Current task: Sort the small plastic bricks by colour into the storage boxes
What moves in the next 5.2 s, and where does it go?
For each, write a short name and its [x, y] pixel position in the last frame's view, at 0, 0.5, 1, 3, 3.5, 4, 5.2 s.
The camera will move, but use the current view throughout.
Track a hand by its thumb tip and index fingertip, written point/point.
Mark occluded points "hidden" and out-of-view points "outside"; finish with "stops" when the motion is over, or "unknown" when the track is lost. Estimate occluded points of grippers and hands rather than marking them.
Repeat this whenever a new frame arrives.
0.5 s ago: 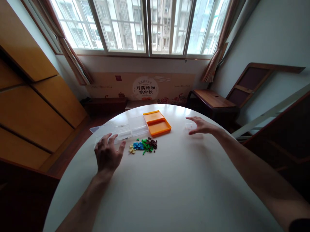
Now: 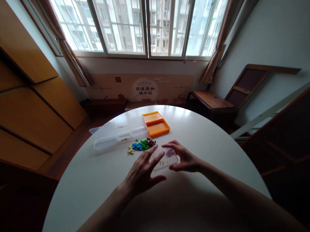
small clear hinged plastic box: [164, 159] [162, 161] [164, 164] [154, 153] [165, 149] [145, 143] [114, 137]
handful of small yellow bricks: [162, 163] hidden hidden [156, 156] hidden hidden [155, 142]
left hand: [163, 175]/[162, 153] [162, 173]/[163, 156] [161, 171]/[165, 158] [156, 161]/[151, 143] [161, 166]/[171, 160] [149, 153]/[135, 143] [122, 145]/[101, 135]
right hand: [171, 168]/[164, 146] [164, 175]/[160, 150] [164, 177]/[163, 159] [162, 141]/[159, 143] unknown

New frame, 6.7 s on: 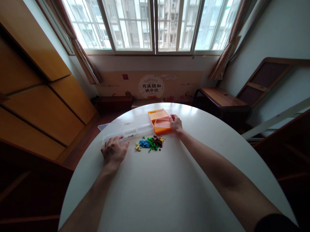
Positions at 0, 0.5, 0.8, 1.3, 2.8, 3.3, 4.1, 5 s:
long clear hinged plastic box: [110, 132] [100, 138] [100, 139] [107, 143] [107, 143] [107, 143] [107, 143] [114, 133]
pile of small multicoloured bricks: [150, 144] [150, 144] [150, 144] [150, 144] [154, 144] [159, 148] [172, 159] [172, 159]
right hand: [170, 118]/[169, 116] [163, 119]/[164, 114] [172, 123]/[172, 118] [256, 143]/[232, 136] [156, 159]/[158, 136] [161, 161]/[157, 142] [178, 146]/[175, 131] [170, 130]/[170, 130]

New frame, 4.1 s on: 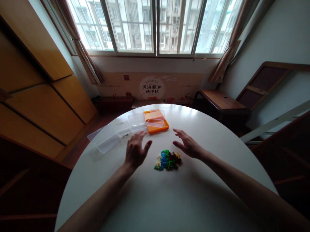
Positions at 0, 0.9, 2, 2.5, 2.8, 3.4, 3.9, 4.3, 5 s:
small clear hinged plastic box: [156, 119] [163, 122] [197, 122] [196, 121] [199, 121] [202, 124] stops
orange hinged plastic box: [156, 121] [162, 122] [175, 123] [177, 124] [181, 124] stops
long clear hinged plastic box: [106, 139] [113, 131] [130, 124] [133, 124] [134, 124] [136, 128] stops
tiny clear hinged plastic box: [124, 129] [131, 125] [144, 124] [146, 124] [149, 126] stops
medium clear hinged plastic box: [137, 122] [145, 123] [158, 123] [159, 123] [163, 124] stops
left hand: [150, 142]/[147, 133] [137, 134]/[134, 129] [148, 131]/[144, 129] [150, 133]/[148, 131] [150, 133]/[150, 132] [163, 151]/[161, 136] [172, 165]/[171, 142] [163, 165]/[161, 142] [167, 146]/[162, 134]
right hand: [173, 145]/[171, 131] [167, 130]/[167, 130] [204, 125]/[201, 127] [191, 132]/[187, 130] [196, 133]/[193, 134] [189, 154]/[185, 138] [171, 163]/[167, 144] [178, 167]/[176, 144] [169, 165]/[168, 142]

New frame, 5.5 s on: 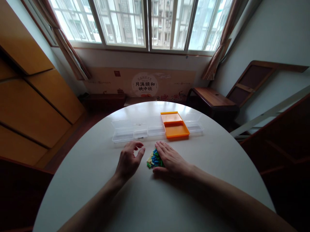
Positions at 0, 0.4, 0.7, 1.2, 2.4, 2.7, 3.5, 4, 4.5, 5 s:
pile of small multicoloured bricks: [155, 159] [157, 160] [163, 163] stops
tiny cream brick: hidden hidden hidden [149, 161] [156, 161] [155, 161] [199, 125] hidden hidden hidden
left hand: [143, 148]/[142, 148] [143, 158]/[148, 158] [147, 162]/[150, 161] [147, 161]/[148, 161] [153, 164]/[156, 161] [152, 164]/[155, 163] [150, 159]/[151, 160] [147, 157]/[151, 155] [149, 159]/[151, 159] [151, 161]/[153, 162]
right hand: [152, 174]/[154, 146] [159, 160]/[156, 146] [170, 154]/[165, 153] [169, 154]/[165, 154] [156, 163]/[153, 165] [156, 164]/[156, 164] [198, 123]/[199, 124] [197, 124]/[196, 126] [184, 133]/[182, 134] [160, 162]/[157, 160]

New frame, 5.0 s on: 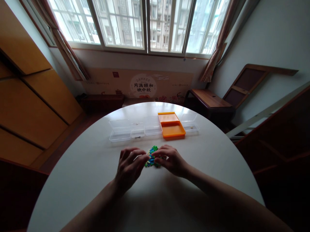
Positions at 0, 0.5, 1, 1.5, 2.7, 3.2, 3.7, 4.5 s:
tiny cream brick: [149, 155] [154, 156] [192, 125] [196, 125] hidden hidden hidden hidden
right hand: [155, 159]/[152, 157] [155, 157]/[155, 159] [191, 124]/[190, 125] [196, 125]/[195, 123] [184, 131]/[181, 130] [180, 133]/[177, 133] [159, 153]/[155, 152] [153, 161]/[151, 161]

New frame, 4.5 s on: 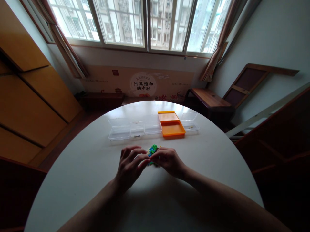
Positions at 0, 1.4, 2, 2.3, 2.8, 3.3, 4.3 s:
tiny cream brick: [150, 158] [186, 124] hidden hidden hidden hidden hidden
tiny cream brick: hidden hidden [146, 154] [153, 156] [154, 156] [182, 128] [186, 127]
left hand: [149, 158]/[149, 159] [141, 155]/[146, 154] [145, 154]/[146, 155] [152, 156]/[152, 158] [153, 155]/[153, 157] [148, 155]/[150, 154] [144, 155]/[148, 154]
right hand: [152, 160]/[150, 160] [188, 125]/[186, 123] [170, 139]/[166, 138] [154, 159]/[154, 157] [155, 159]/[155, 159] [182, 128]/[181, 129] [186, 126]/[184, 126]

